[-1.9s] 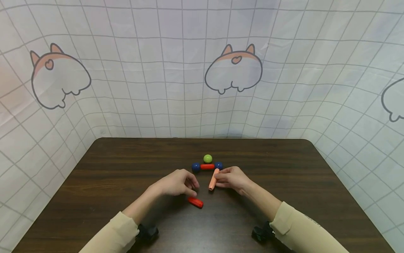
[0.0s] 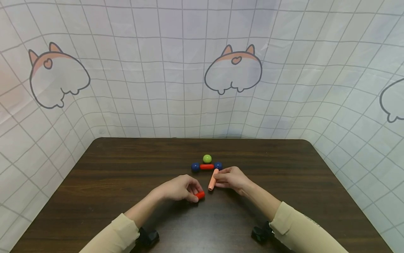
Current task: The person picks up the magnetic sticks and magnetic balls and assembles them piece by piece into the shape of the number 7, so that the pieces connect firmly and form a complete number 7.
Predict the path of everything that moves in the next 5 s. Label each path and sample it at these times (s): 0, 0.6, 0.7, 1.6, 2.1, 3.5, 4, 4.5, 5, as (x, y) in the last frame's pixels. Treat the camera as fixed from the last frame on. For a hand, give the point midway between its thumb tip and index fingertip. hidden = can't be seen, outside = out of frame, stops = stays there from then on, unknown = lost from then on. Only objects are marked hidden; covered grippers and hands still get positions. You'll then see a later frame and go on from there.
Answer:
left hand: (200, 194) (202, 192) (203, 192) (207, 193) (208, 193) (205, 193) (204, 195) (202, 195) (199, 193)

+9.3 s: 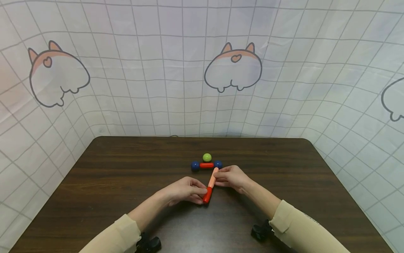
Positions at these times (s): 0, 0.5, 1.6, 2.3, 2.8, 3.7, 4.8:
left hand: (206, 187) (203, 178) (201, 152) (204, 153) (208, 155) (209, 156) (203, 151)

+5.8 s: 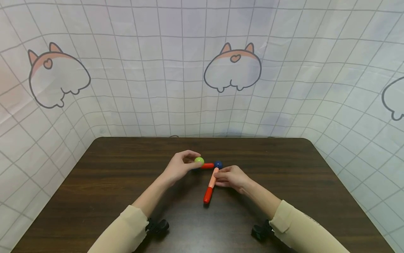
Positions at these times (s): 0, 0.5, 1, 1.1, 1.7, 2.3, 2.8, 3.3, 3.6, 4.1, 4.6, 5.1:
green magnetic ball: (199, 162) (198, 170) (198, 178) (198, 180) (196, 191) (197, 201) (199, 209) (201, 212) (202, 211) (203, 209) stops
left hand: (201, 159) (200, 168) (200, 174) (199, 176) (198, 188) (198, 197) (200, 204) (202, 207) (202, 206) (203, 202) stops

